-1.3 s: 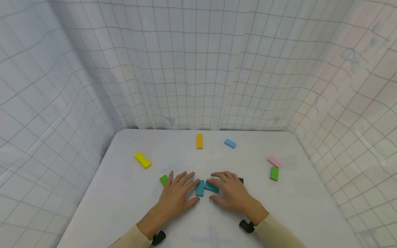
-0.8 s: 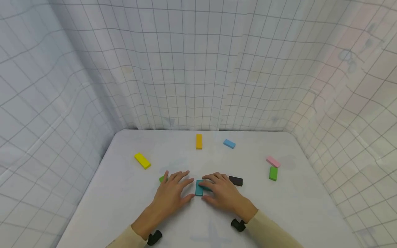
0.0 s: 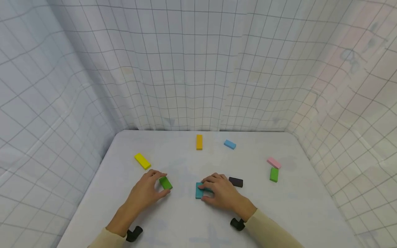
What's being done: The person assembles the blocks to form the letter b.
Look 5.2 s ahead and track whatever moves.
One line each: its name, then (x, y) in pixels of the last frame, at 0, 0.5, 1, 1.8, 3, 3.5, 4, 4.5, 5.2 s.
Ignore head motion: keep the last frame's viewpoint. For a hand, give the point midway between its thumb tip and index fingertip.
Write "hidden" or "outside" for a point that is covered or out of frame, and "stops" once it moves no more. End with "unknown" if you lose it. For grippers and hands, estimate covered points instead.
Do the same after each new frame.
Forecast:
green block: (166, 183) (166, 184) (168, 182) (184, 176) (199, 172) (200, 174) stops
left hand: (162, 184) (162, 186) (163, 184) (178, 178) (193, 174) stops

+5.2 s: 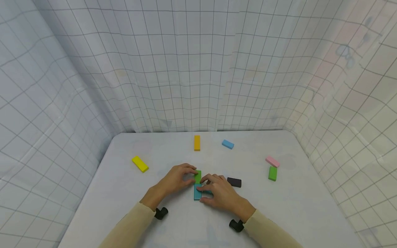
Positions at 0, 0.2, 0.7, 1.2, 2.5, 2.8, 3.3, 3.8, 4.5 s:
yellow block: (140, 164) (140, 164) (140, 164) (140, 164) (141, 164) (141, 164) (140, 164) (144, 164) (159, 162)
left hand: (190, 177) (186, 174) (170, 169) (148, 165) (136, 165) (136, 166) (135, 166) (139, 165) (153, 164)

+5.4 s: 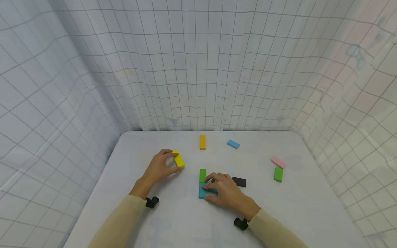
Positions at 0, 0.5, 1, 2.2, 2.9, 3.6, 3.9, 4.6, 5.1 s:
yellow block: (179, 159) (187, 157) (196, 156) (202, 158) stops
left hand: (173, 161) (181, 160) (190, 158) (197, 159) (197, 160) (198, 162) (197, 161) (197, 159) (198, 155)

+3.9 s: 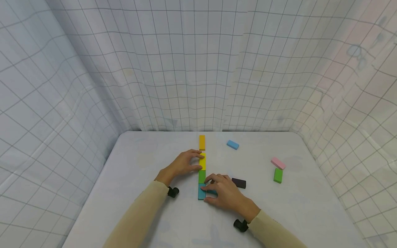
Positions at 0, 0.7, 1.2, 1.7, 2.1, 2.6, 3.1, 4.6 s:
left hand: (197, 162) (196, 160) (197, 156) (197, 154) (196, 155) (196, 156) (196, 157) (196, 162)

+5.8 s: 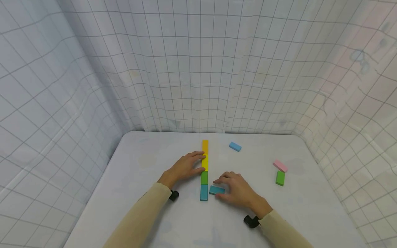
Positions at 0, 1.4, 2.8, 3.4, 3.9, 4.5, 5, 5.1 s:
teal block: (217, 190) (217, 190) (220, 173) (218, 165) (216, 164) stops
right hand: (208, 190) (209, 191) (213, 174) (211, 166) (209, 164) stops

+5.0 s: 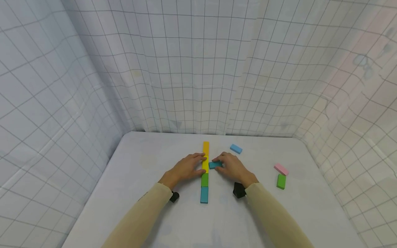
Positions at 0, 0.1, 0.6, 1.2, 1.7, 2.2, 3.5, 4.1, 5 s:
right hand: (207, 165) (207, 166) (207, 166) (208, 165) (214, 159) (223, 151) (230, 150) (231, 151) (231, 153)

